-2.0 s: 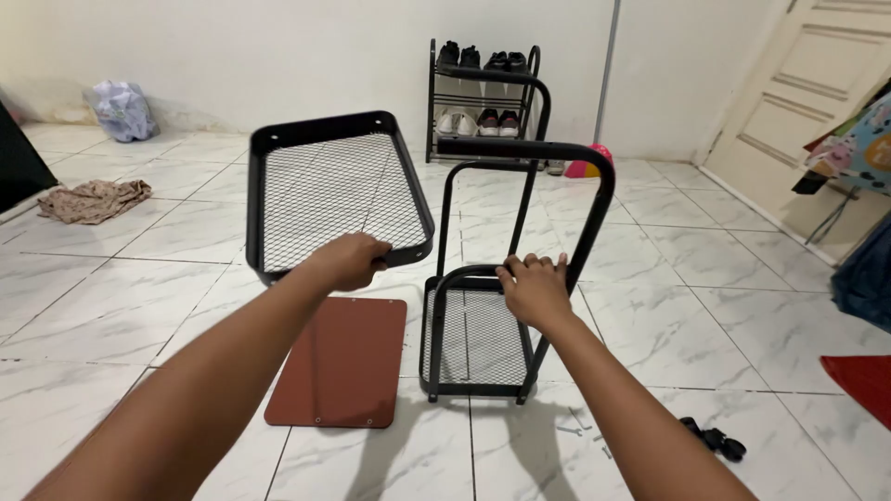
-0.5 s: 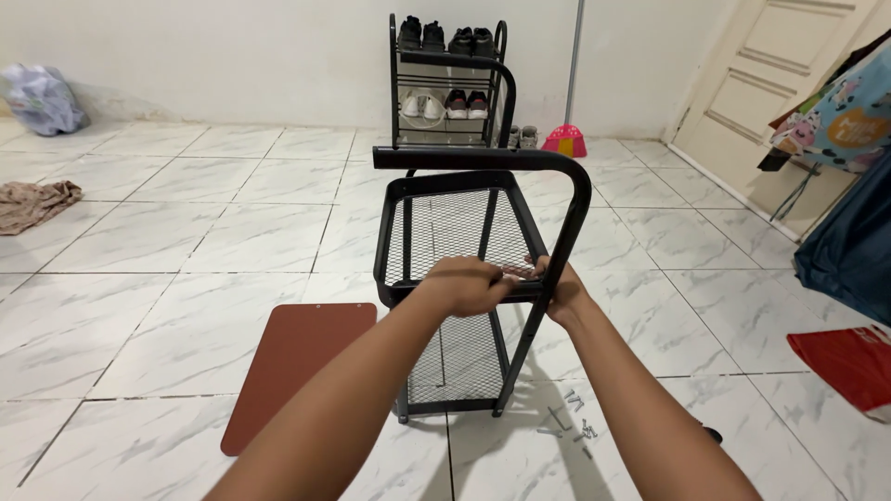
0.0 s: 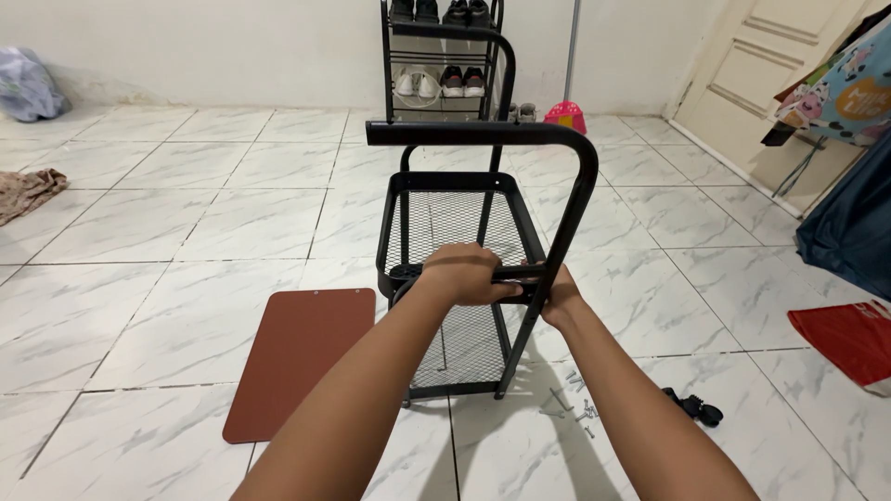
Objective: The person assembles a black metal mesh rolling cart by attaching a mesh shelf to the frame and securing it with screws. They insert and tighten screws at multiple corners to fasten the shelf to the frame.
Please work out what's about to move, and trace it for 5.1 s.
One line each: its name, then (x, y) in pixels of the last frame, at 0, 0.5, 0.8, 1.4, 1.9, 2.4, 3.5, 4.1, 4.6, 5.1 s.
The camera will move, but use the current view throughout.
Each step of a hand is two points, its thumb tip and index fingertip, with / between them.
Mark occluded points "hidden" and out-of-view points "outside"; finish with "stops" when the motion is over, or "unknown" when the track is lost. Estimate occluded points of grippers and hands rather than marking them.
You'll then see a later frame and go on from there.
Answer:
black mesh shelf basket: (457, 234) (453, 252) (453, 240) (457, 237) (455, 243) (460, 246) (458, 246) (460, 240) (462, 238) (461, 228)
left hand: (518, 295)/(481, 289) (513, 297)/(488, 282) (513, 294)/(487, 287) (529, 276)/(485, 290) (516, 288)/(480, 279) (521, 347)/(519, 317) (533, 322)/(533, 314) (501, 319)/(527, 302) (494, 315)/(524, 303) (493, 314)/(520, 297)
right hand: (541, 264)/(536, 269) (531, 293)/(533, 292) (528, 288)/(531, 291) (532, 287)/(533, 277) (535, 288)/(523, 286) (534, 292)/(519, 290) (532, 292)/(529, 297) (529, 290)/(524, 293) (574, 301)/(566, 306) (592, 404)/(602, 408)

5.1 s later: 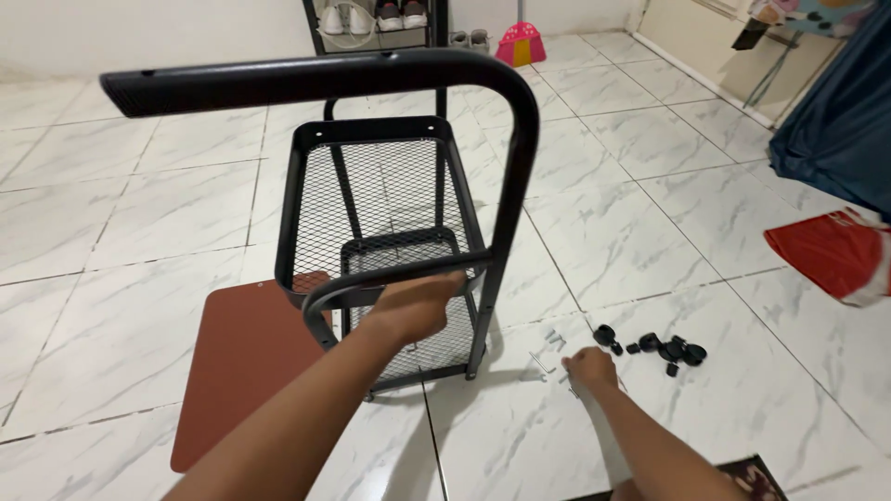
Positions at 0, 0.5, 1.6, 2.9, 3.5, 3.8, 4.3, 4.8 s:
black mesh shelf basket: (379, 203) (380, 207) (381, 211) (378, 219) (381, 221) (380, 223) (379, 222) (377, 230)
small silver screw: hidden hidden (521, 360) (480, 308) (477, 308) stops
left hand: (430, 301)/(462, 275) (429, 309)/(461, 285) (431, 308)/(457, 290) (434, 309)/(460, 295) (447, 315)/(463, 295) (454, 318)/(459, 298) (446, 320)/(460, 302) (443, 316)/(460, 303)
right hand: (564, 360)/(574, 362) (542, 358)/(549, 349) (519, 363)/(518, 356) (485, 315)/(484, 309) (481, 315)/(479, 309) (481, 314)/(481, 311) (476, 315)/(492, 287) (474, 312)/(464, 280)

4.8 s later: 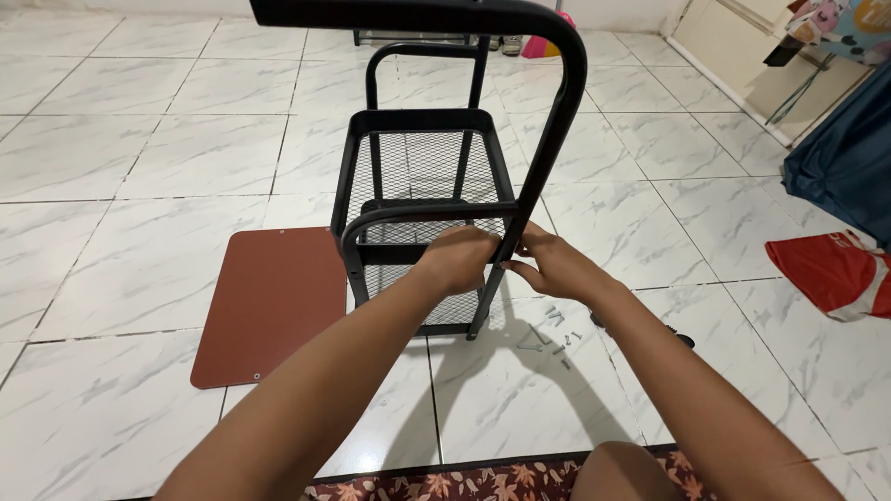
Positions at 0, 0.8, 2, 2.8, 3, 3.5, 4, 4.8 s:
left hand: (475, 268)/(491, 258) (475, 262)/(490, 256) (501, 338)/(499, 334) (531, 332)/(532, 329) (488, 263)/(490, 259) (500, 229)/(487, 228) (497, 236)/(485, 238) (500, 235)/(493, 236)

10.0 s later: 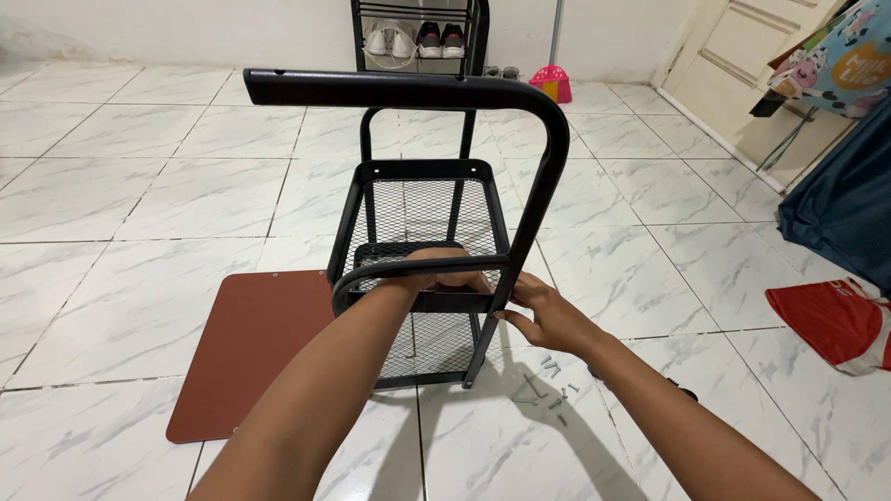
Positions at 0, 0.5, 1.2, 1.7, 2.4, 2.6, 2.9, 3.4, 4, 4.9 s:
left hand: (485, 294)/(480, 295) (480, 292)/(481, 297) (487, 292)/(490, 291) (487, 294)/(490, 290) (476, 290)/(494, 286) (482, 292)/(491, 286) (486, 289)/(493, 285) (492, 268)/(496, 275) (493, 273)/(497, 280) (488, 258)/(497, 272)
right hand: (498, 315)/(488, 288) (498, 316)/(487, 292) (498, 317)/(480, 276) stops

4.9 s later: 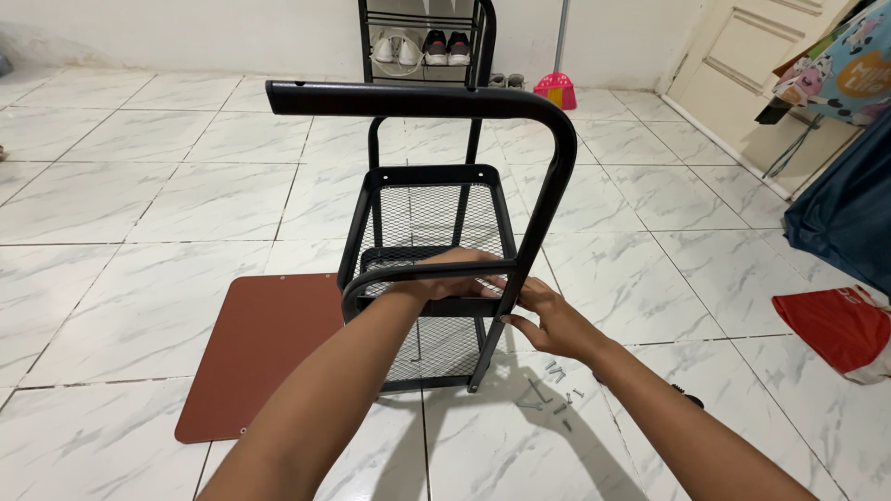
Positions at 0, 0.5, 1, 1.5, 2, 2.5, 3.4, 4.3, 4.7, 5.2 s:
black mesh shelf basket: (429, 232) (429, 233) (431, 232) (432, 235) (430, 234) (422, 245) (430, 247) (427, 255) (437, 254) (438, 247)
black metal cart frame: (447, 269) (447, 269) (447, 269) (447, 269) (447, 269) (447, 269) (458, 267) (454, 262) (466, 258) (466, 256)
left hand: (496, 264)/(504, 278) (498, 285)/(500, 288) (496, 297)/(500, 293) (477, 340)/(486, 324) (356, 345)/(374, 292) (359, 340)/(350, 316) (380, 347)/(379, 321) (379, 347)/(382, 319) (384, 349)/(383, 328) (387, 344)/(383, 320)
right hand: (506, 319)/(490, 280) (507, 318)/(494, 289) (508, 320)/(496, 282) (508, 318)/(496, 291) (508, 318)/(499, 287) (505, 324)/(498, 293) (456, 343)/(464, 326) (429, 355)/(435, 351) (594, 410)/(593, 409) (562, 398)/(575, 400)

